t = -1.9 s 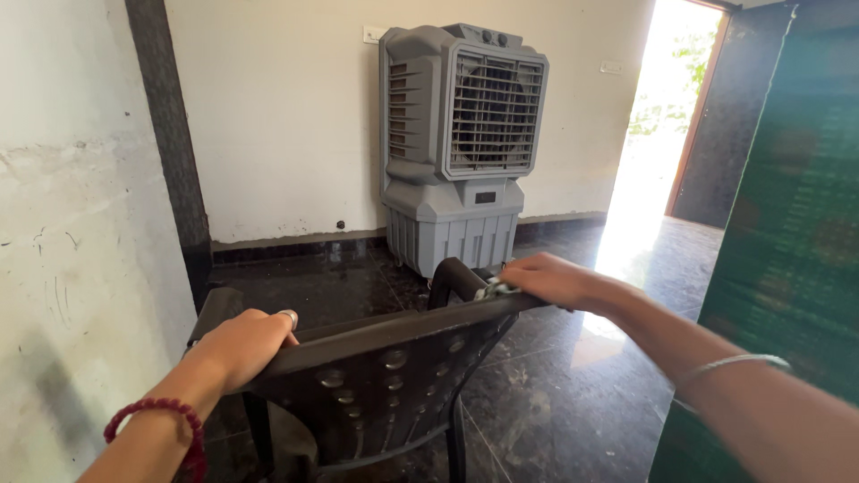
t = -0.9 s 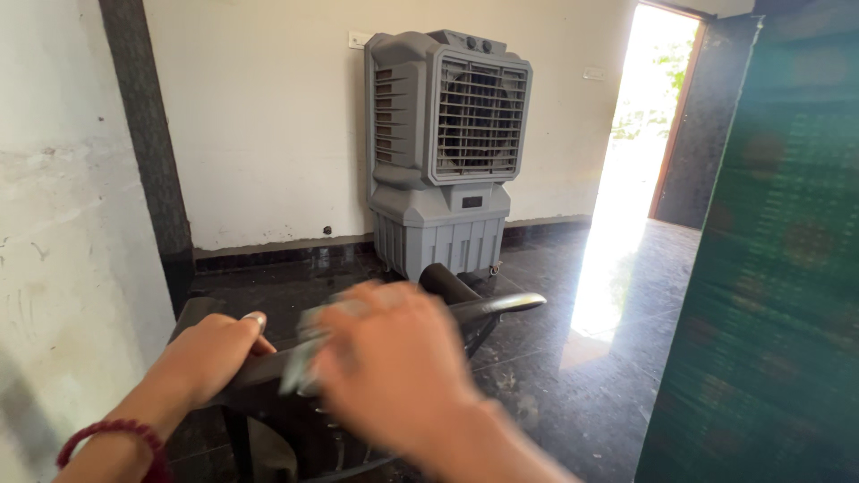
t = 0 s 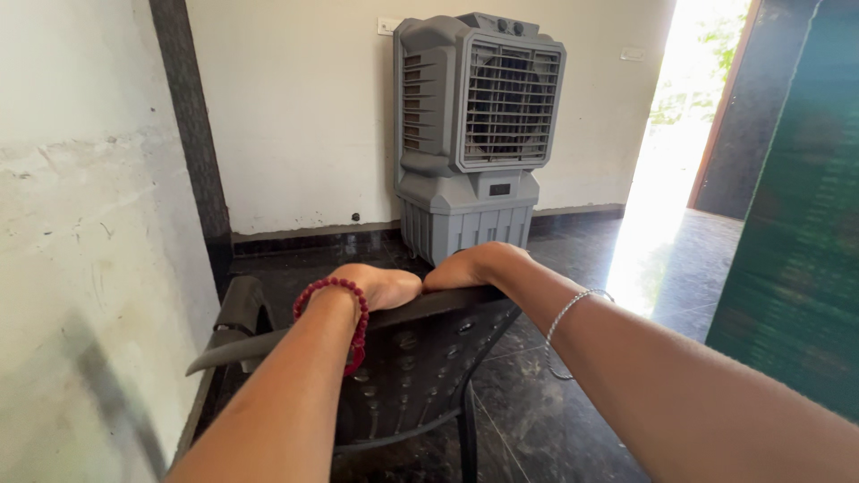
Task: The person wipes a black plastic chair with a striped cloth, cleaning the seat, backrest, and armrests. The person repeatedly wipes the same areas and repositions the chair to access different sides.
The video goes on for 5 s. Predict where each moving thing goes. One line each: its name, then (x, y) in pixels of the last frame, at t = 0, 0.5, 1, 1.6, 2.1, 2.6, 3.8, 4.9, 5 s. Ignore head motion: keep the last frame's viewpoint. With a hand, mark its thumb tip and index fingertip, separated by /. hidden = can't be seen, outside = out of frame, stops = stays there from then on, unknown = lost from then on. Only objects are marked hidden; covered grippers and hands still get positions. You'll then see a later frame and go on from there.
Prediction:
black plastic chair: (389, 376) (390, 368) (387, 368) (396, 360) (395, 374) (371, 408) (461, 375) (463, 352) (466, 353)
pale green striped cloth: (416, 288) (412, 294) (401, 291) (494, 262) (417, 311) (373, 359) (532, 369) (507, 379) (514, 369)
left hand: (425, 278)/(413, 296) (404, 308)/(396, 326) (400, 296)/(394, 315) (394, 301)/(383, 328) (377, 318)/(387, 349) (343, 358)/(353, 383) (400, 389)/(384, 412) (385, 387)/(373, 415) (384, 387)/(372, 414)
right hand: (430, 289)/(446, 299) (426, 283)/(439, 309) (426, 277)/(428, 288) (523, 236)/(509, 247) (440, 308)/(437, 297) (422, 363)/(421, 361) (564, 371)/(538, 356) (570, 421)/(523, 382) (577, 384)/(542, 363)

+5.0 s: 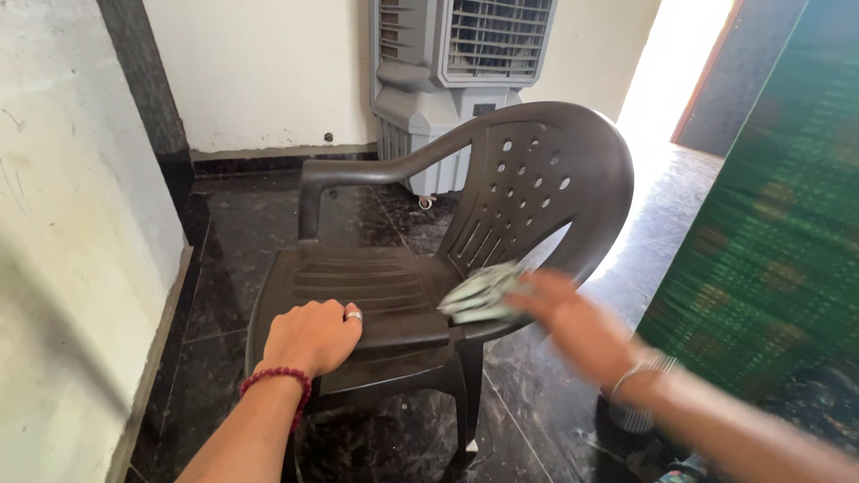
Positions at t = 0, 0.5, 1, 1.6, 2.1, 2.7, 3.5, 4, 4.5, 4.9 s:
black plastic chair: (436, 275) (433, 270) (427, 274) (427, 263) (426, 260) (428, 270) (433, 272) (436, 272) (440, 277) (433, 267)
pale green striped cloth: (486, 294) (478, 298) (554, 211) (412, 302) (435, 308) (409, 319) (296, 298) (389, 326) (364, 315) (436, 313)
left hand: (348, 308)/(336, 335) (348, 304)/(335, 330) (346, 312)/(333, 338) (330, 237)/(370, 263) (425, 317)/(409, 301) (400, 318)/(386, 316) (333, 267)/(287, 280) (415, 289)/(359, 268) (384, 319)/(358, 307) (448, 324)/(430, 300)
right hand: (548, 309)/(515, 288) (533, 335)/(492, 294) (596, 246)/(565, 224) (362, 319)/(351, 264) (479, 292)/(498, 306) (483, 301)/(503, 315) (486, 294)/(505, 312) stops

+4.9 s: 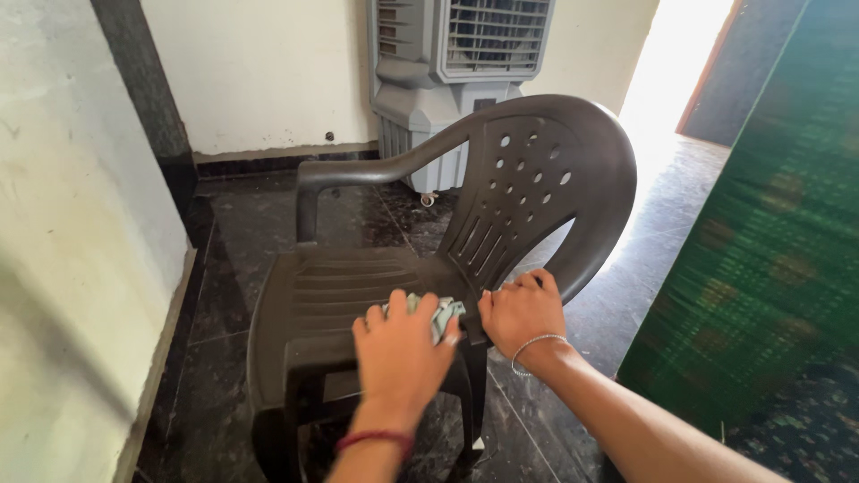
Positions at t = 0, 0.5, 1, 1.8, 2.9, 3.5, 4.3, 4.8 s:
black plastic chair: (432, 268) (435, 256) (433, 258) (434, 258) (437, 277) (433, 281) (414, 289) (413, 287)
pale green striped cloth: (436, 315) (451, 302) (405, 309) (340, 306) (425, 302) (412, 308) (306, 300) (328, 307)
left hand: (448, 326)/(430, 302) (453, 309)/(426, 297) (418, 331)/(397, 299) (343, 319)/(329, 309) (424, 312)/(399, 304) (412, 318)/(389, 309) (305, 304)/(291, 294) (317, 309)/(301, 302)
right hand: (485, 294)/(506, 311) (489, 288)/(509, 308) (487, 287)/(507, 309) (487, 287)/(508, 309) (486, 295)/(510, 316) (485, 295)/(511, 315) (461, 271)/(495, 288) (498, 264)/(526, 281)

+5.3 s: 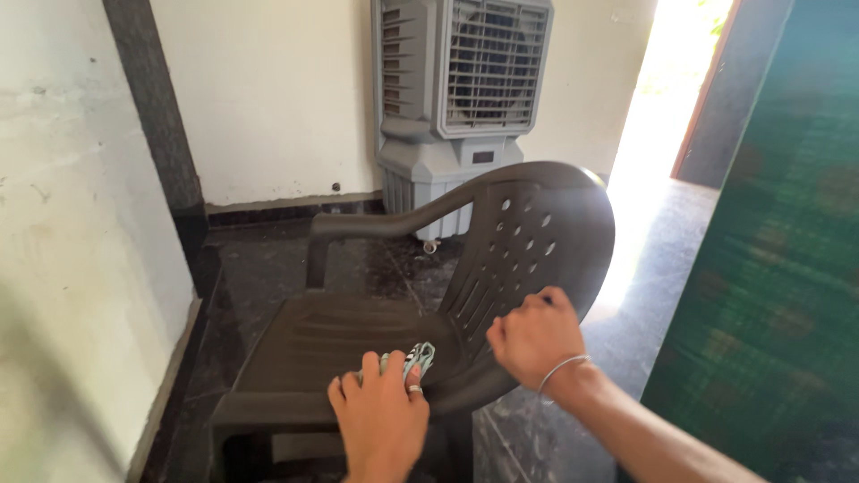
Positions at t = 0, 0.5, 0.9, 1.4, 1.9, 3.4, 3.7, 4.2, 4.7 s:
black plastic chair: (423, 329) (407, 320) (442, 369) (395, 355) (395, 382) (315, 325) (365, 330) (371, 327) (375, 347)
pale green striped cloth: (409, 362) (491, 319) (552, 287) (403, 382) (500, 260) hidden hidden (470, 247) (463, 243)
left hand: (413, 374)/(399, 357) (434, 316)/(423, 310) (413, 369)/(382, 405) (328, 371)/(305, 394) (410, 303)/(390, 321) (444, 219)/(410, 276) (333, 217)/(321, 262) (350, 244)/(339, 268) (339, 229)/(335, 240)
right hand: (495, 325)/(523, 346) (467, 319)/(467, 307) (572, 291)/(558, 265) (420, 402)/(414, 373) (501, 268)/(494, 252) (450, 210)/(457, 213) (368, 227)/(394, 236) (457, 236)/(471, 254) (444, 219)/(446, 232)

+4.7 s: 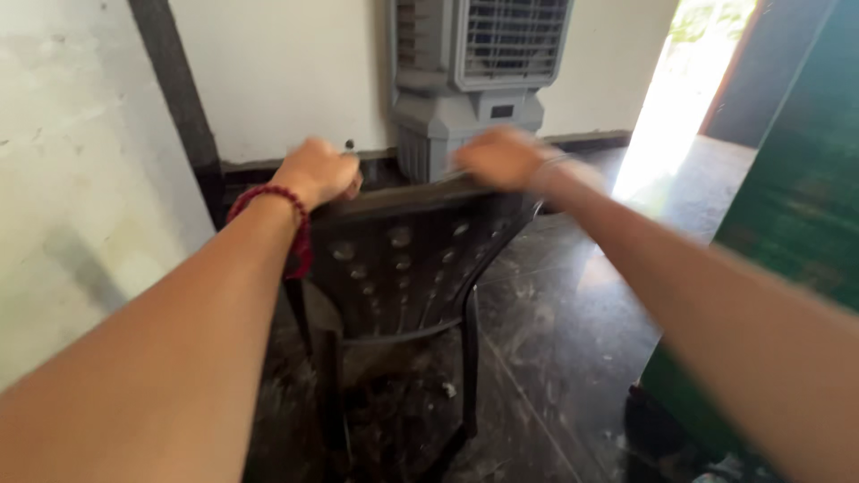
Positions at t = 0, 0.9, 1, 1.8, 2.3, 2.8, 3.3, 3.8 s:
black plastic chair: (389, 288) (361, 289) (364, 289) (367, 289) (367, 289) (364, 282) (371, 278) (371, 283)
pale green striped cloth: (475, 190) (460, 176) (387, 187) (360, 195) (422, 194) (510, 184) (408, 180) (384, 199)
left hand: (352, 177)/(348, 189) (339, 175)/(332, 187) (338, 182)/(321, 197) (337, 190)/(328, 220) (337, 188)/(330, 219) (339, 185)/(327, 232) (339, 184)/(324, 227) (347, 123)/(364, 172)
right hand: (456, 166)/(457, 180) (460, 181)/(466, 170) (395, 199)/(406, 178) (368, 195)/(383, 200) (424, 185)/(435, 203) (519, 167)/(521, 198) (430, 180)/(437, 168) (393, 147)/(402, 136)

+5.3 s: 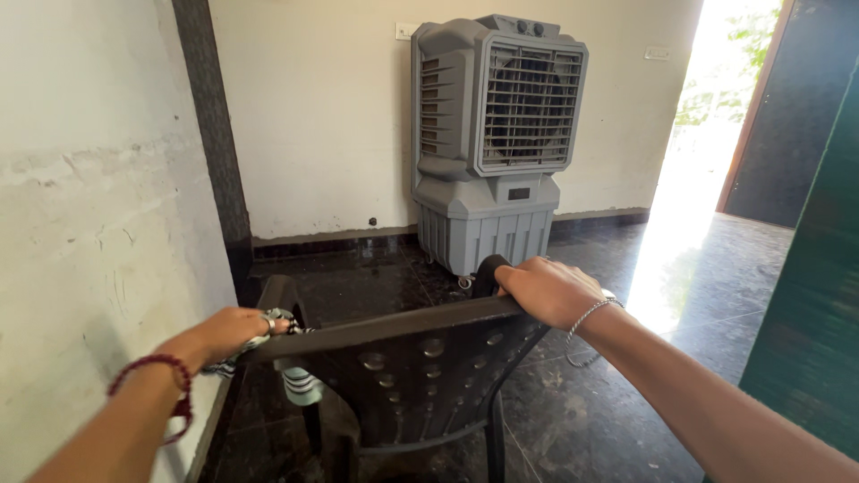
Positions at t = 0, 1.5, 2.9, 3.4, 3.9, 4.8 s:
black plastic chair: (403, 389) (414, 390) (403, 393) (403, 393) (412, 437) (397, 397)
pale green striped cloth: (285, 356) (306, 330) (508, 280) (491, 321) (546, 301) (472, 364)
left hand: (287, 327)/(281, 340) (326, 313)/(315, 342) (488, 255)/(485, 253) (448, 209)/(454, 255) (465, 259)/(433, 322) (384, 276)/(367, 292)
right hand: (502, 279)/(507, 303) (513, 265)/(510, 299) (499, 212)/(481, 230) (471, 249)/(484, 257) (527, 255)/(533, 268) (405, 305)/(430, 287)

